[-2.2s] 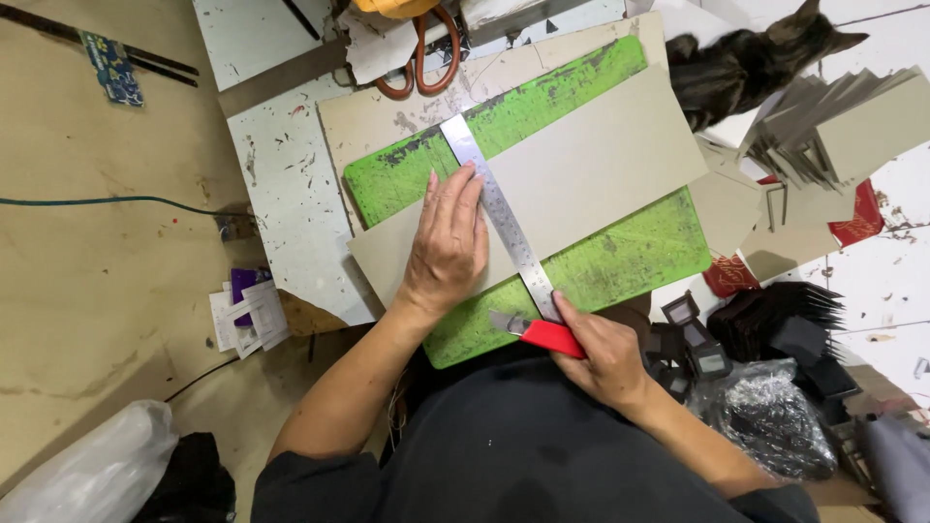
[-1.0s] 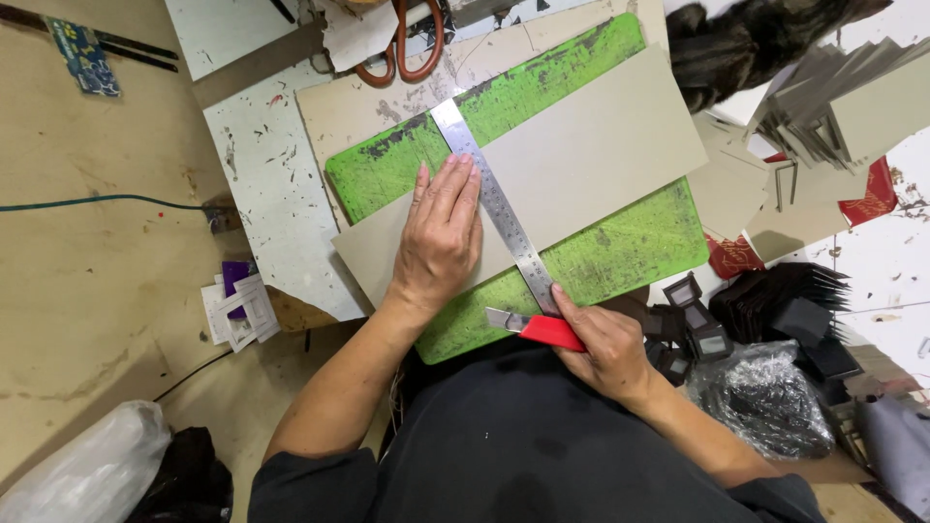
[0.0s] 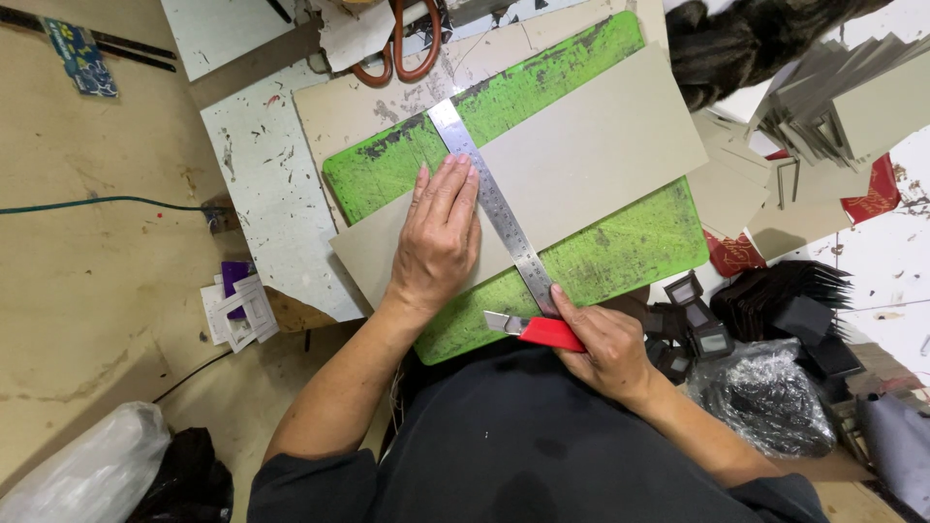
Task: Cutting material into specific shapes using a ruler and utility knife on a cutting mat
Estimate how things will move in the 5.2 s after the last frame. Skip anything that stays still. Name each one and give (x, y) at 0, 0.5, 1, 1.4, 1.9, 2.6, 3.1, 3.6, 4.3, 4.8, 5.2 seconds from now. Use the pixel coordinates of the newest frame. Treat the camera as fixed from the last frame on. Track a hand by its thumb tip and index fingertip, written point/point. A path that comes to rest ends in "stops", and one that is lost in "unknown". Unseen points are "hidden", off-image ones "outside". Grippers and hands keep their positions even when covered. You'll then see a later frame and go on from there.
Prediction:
red utility knife: (542, 330) (540, 329) (542, 330) (541, 331) (607, 295) (509, 197) (565, 308) (512, 197) (569, 308) (503, 190) (540, 266)
left hand: (472, 206)/(476, 173) (472, 206)/(477, 173) (471, 207)/(475, 173) (472, 207)/(475, 174) (530, 247)/(475, 181) (522, 260)/(476, 179) stops
right hand: (550, 336)/(550, 294) (554, 334)/(551, 293) (557, 333)/(548, 292) (557, 335)/(550, 296) (607, 313)/(604, 262) (525, 239)/(512, 177) (588, 361)/(566, 294) (537, 249)/(511, 180) (599, 369)/(575, 302) (516, 248)/(503, 176) (560, 328)/(543, 260)

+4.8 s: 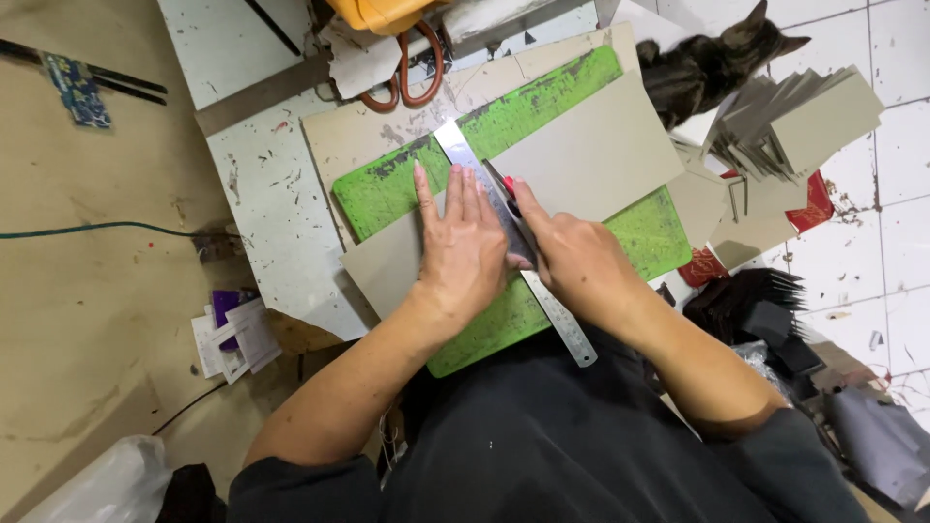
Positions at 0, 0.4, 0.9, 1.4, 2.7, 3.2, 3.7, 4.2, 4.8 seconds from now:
red utility knife: (516, 196) (550, 267) (533, 219) (539, 245) (578, 311) (515, 199) (574, 311) (509, 193) (578, 314)
right hand: (530, 249)/(515, 183) (573, 323)/(553, 261) (563, 276)/(539, 210) (561, 303)/(540, 240) (616, 367)/(586, 303) (526, 254)/(516, 190) (604, 368)/(578, 303) (533, 243)/(508, 179) (613, 368)/(584, 304)

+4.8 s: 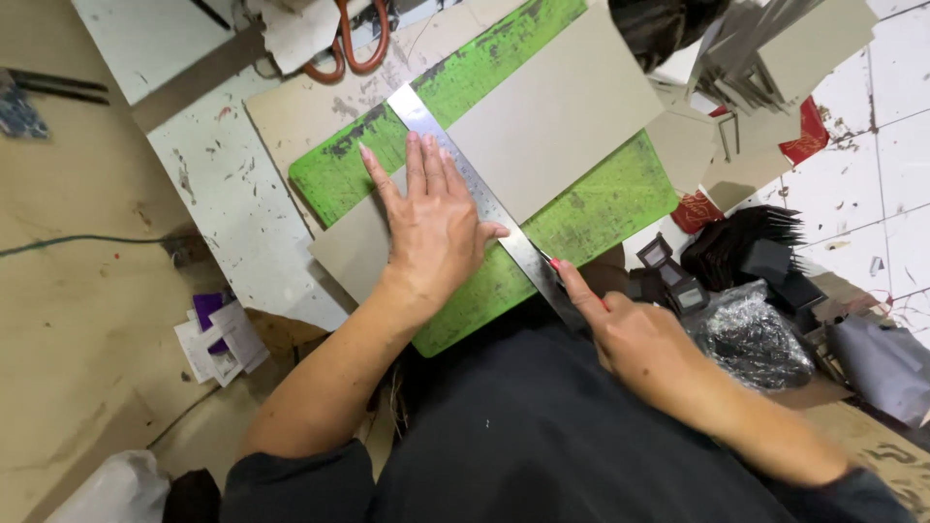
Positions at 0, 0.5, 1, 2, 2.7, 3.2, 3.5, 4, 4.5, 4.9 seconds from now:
steel ruler: (491, 211) (487, 216) (491, 212) (492, 218) (492, 222) (492, 211) (528, 172) (521, 183) (470, 231) (445, 192)
red utility knife: (561, 273) (462, 156) (567, 274) (571, 268) (545, 260) (563, 282) (612, 269) (602, 266) (488, 266) (477, 264)
grey cardboard stack: (506, 154) (506, 154) (506, 154) (506, 154) (506, 154) (506, 154) (506, 154) (506, 154) (506, 154) (562, 132)
short grey cardboard piece: hidden hidden hidden hidden hidden (407, 250) (426, 270) (434, 284) (387, 215) (545, 146)
left hand: (501, 234)/(446, 159) (503, 237)/(447, 159) (500, 234)/(446, 158) (500, 235)/(446, 160) (498, 237)/(444, 161) (460, 235)/(397, 174) (428, 243)/(388, 205) (453, 276)/(383, 228) (356, 174)/(309, 126) (560, 77)/(545, 41)
right hand: (602, 324)/(566, 262) (505, 210)/(465, 143) (610, 329)/(573, 266) (609, 318)/(574, 252) (573, 306)/(542, 247) (547, 303)/(554, 258) (579, 275)/(599, 233) (571, 273)/(587, 231) (478, 259)/(470, 253) (561, 276)/(567, 247)

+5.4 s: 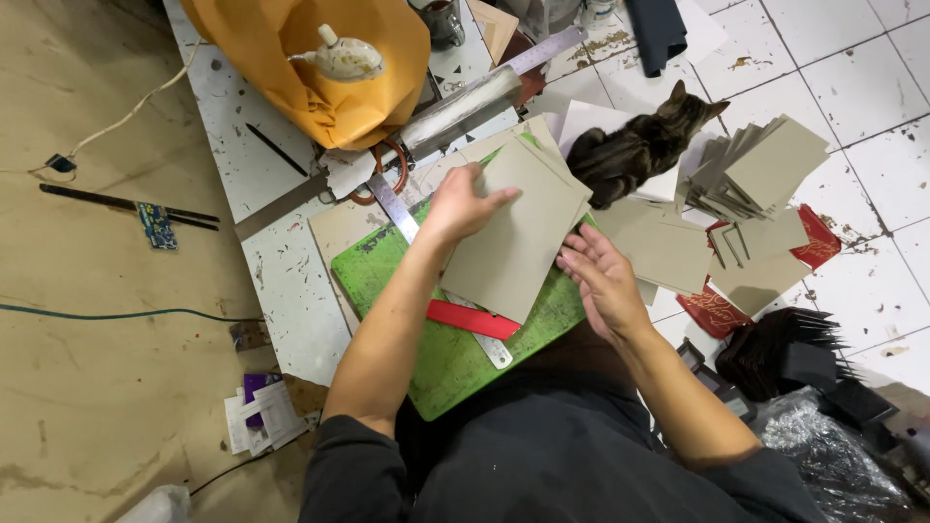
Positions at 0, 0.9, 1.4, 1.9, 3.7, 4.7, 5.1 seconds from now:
grey cardboard stack: (523, 225) (519, 229) (513, 234) (514, 236) (770, 176) stops
short grey cardboard piece: (513, 240) (516, 249) (509, 252) (507, 259) hidden hidden hidden
left hand: (515, 193)/(488, 184) (559, 271)/(434, 211) (581, 259)/(441, 218) (566, 294)/(444, 213) unknown
right hand: (565, 257)/(580, 226) (537, 257)/(577, 195) (536, 283)/(545, 216) (546, 294)/(548, 214) (667, 302)/(664, 307) (651, 273)/(655, 280) (650, 273)/(653, 282)

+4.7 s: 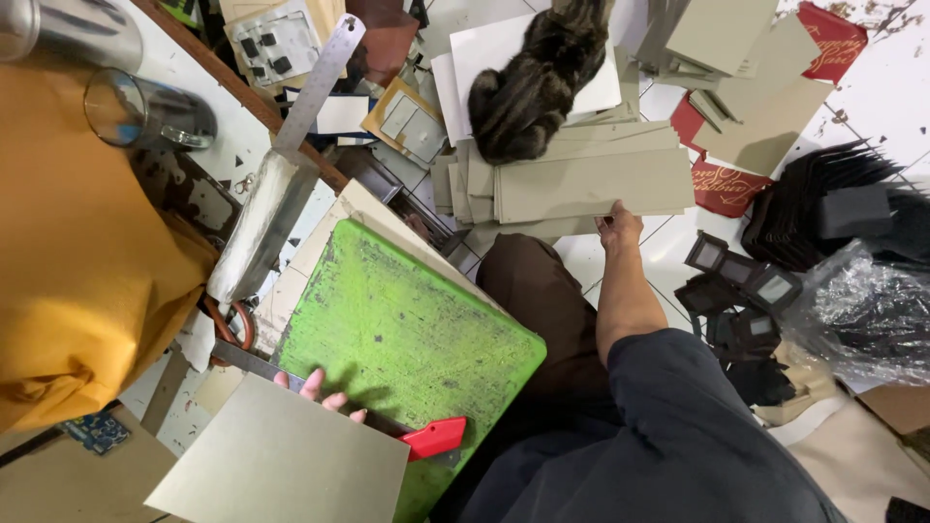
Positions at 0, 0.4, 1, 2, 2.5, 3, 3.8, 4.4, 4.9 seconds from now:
short grey cardboard piece: hidden hidden hidden outside (283, 521) outside outside (426, 503) (272, 512)
bunch of long grey cardboard strips: (593, 183) (592, 186) (594, 183) (478, 453) outside outside outside outside outside
right hand: (620, 196)/(630, 198) (619, 198)/(628, 202) (617, 194)/(622, 205) (624, 341)/(675, 270) (347, 484)/(310, 468) outside outside/(315, 513) (356, 521)/(334, 479) (341, 475)/(304, 449)

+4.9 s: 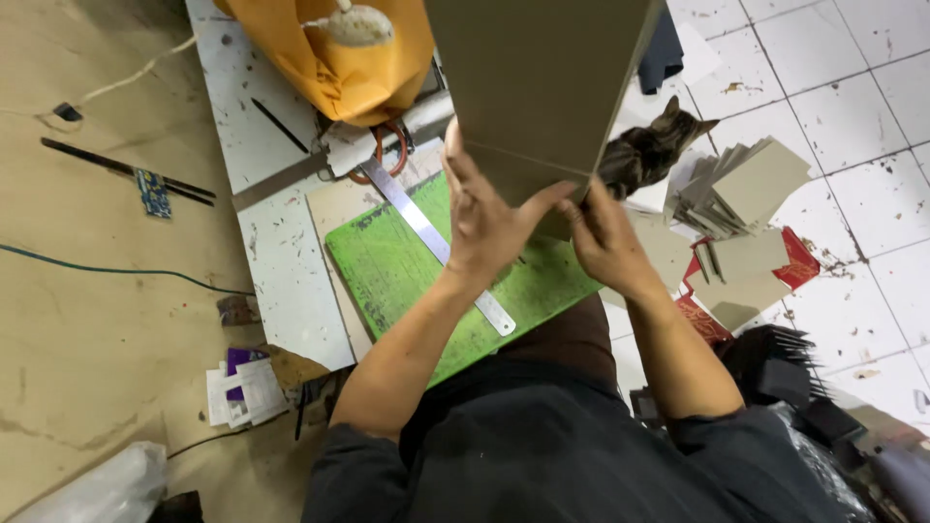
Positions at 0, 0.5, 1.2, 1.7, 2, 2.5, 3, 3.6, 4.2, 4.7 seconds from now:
steel ruler: (437, 245) (437, 245) (437, 245) (437, 245) (437, 245) (448, 252) (481, 261) (534, 267) (534, 278) (666, 185)
red utility knife: (482, 294) (482, 294) (482, 294) (482, 294) (482, 294) (446, 295) (482, 275) (566, 286) (589, 301) (732, 297)
short grey cardboard piece: (523, 192) (543, 206) (537, 202) (535, 207) (525, 208) (328, 263) (354, 297) (400, 288) (399, 297) (398, 287)
bunch of long grey cardboard strips: (538, 80) (584, 88) (587, 118) (596, 102) (576, 109) (344, 146) (420, 171) (486, 205) (476, 234) (470, 241)
left hand: (568, 187)/(460, 118) (507, 199)/(476, 158) (489, 206)/(480, 176) (477, 207)/(483, 198) (475, 206)/(479, 198) (271, 266)/(272, 259) (307, 275)/(309, 273) (371, 256)/(373, 263) (395, 256)/(394, 261) (405, 249)/(396, 259)
right hand: (567, 202)/(562, 168) (576, 219)/(596, 172) (564, 220)/(580, 191) (561, 223)/(578, 189) (555, 228)/(569, 196) (448, 292)/(457, 246) (483, 290)/(486, 261) (560, 304)/(574, 292) (575, 325)/(580, 306) (683, 299)/(693, 286)

